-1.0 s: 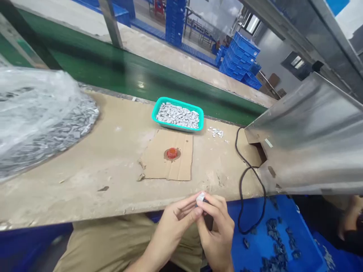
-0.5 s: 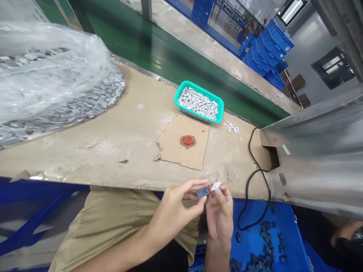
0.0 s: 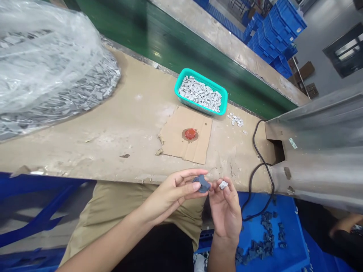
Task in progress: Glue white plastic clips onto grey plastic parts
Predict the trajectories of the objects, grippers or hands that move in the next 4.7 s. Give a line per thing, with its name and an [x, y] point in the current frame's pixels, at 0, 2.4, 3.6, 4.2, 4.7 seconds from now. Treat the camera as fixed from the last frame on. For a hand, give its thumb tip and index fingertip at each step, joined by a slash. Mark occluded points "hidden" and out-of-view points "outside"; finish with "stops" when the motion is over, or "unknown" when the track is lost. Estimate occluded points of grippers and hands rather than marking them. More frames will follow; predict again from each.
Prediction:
dark grey plastic part: [201, 184] [196, 195] [162, 158] [166, 162] [167, 161]
white plastic clip: [223, 184] hidden [195, 135] [192, 132] [192, 131]
left hand: [204, 185]/[207, 173] [202, 197]/[200, 194] [165, 159]/[165, 157] [167, 161]/[171, 160] [167, 160]/[172, 159]

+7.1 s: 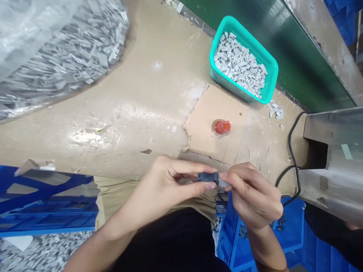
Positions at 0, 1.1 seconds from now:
dark grey plastic part: [208, 178] [248, 195]
left hand: [215, 185]/[217, 174] [256, 205]/[253, 186]

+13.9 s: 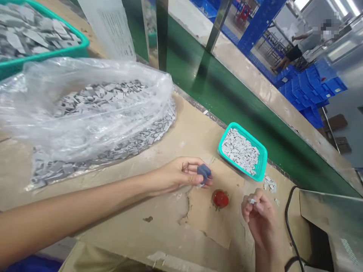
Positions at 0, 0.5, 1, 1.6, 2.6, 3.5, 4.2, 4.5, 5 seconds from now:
dark grey plastic part: [204, 172] [203, 176] [205, 179] [209, 182] [203, 184] [206, 198] [208, 208] [209, 209] [213, 202]
white plastic clip: [201, 184] [207, 190] [214, 187] [220, 179] [208, 173] [207, 184] [204, 193] stops
small white plastic clip: [252, 201] [239, 206] [235, 207] [236, 207] [230, 202] [230, 204] [230, 205] [234, 205] [236, 206]
left hand: [207, 182]/[210, 176] [205, 179]/[207, 177] [208, 187]/[207, 176] [210, 190]/[210, 172] [206, 180]/[212, 178] [207, 199]/[212, 190] [207, 209]/[212, 200] [209, 209]/[212, 201] [212, 205]/[210, 198]
right hand: [256, 199]/[255, 205] [238, 209]/[238, 204] [234, 215]/[238, 207] [237, 215]/[237, 208] [230, 209]/[231, 202] [231, 210]/[230, 205] [232, 212]/[233, 208] [233, 213]/[236, 208] [236, 212]/[237, 207]

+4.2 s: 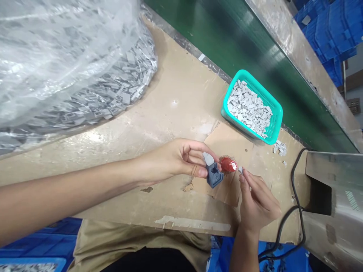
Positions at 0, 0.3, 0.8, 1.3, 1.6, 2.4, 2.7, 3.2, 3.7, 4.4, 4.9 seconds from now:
dark grey plastic part: [214, 175] [216, 176] [221, 168] [217, 166] [224, 171] [215, 198] [214, 194] [213, 192] [217, 195] [215, 194] [227, 189]
white plastic clip: [208, 159] [209, 160] [206, 161] [208, 168] [209, 172] [205, 197] [203, 193] [201, 188] [201, 190] [199, 188] [214, 177]
small white plastic clip: [240, 170] [244, 170] [246, 171] [251, 169] [262, 172] [218, 198] [216, 196] hidden hidden hidden [227, 188]
left hand: [212, 176]/[218, 167] [216, 177]/[218, 167] [219, 172]/[215, 164] [220, 171]/[221, 157] [220, 168]/[229, 162] [215, 201]/[233, 184] [215, 205]/[233, 184] [215, 204]/[234, 182] [218, 206]/[237, 183] [218, 204]/[234, 186] [219, 201]/[222, 176]
right hand: [241, 177]/[245, 173] [243, 178]/[248, 173] [246, 177]/[248, 172] [254, 173]/[248, 169] [266, 176]/[258, 171] [228, 211]/[225, 206] [227, 210]/[220, 202] [221, 210]/[214, 204] [217, 205]/[228, 183] [215, 200]/[225, 180] [230, 192]/[227, 178]

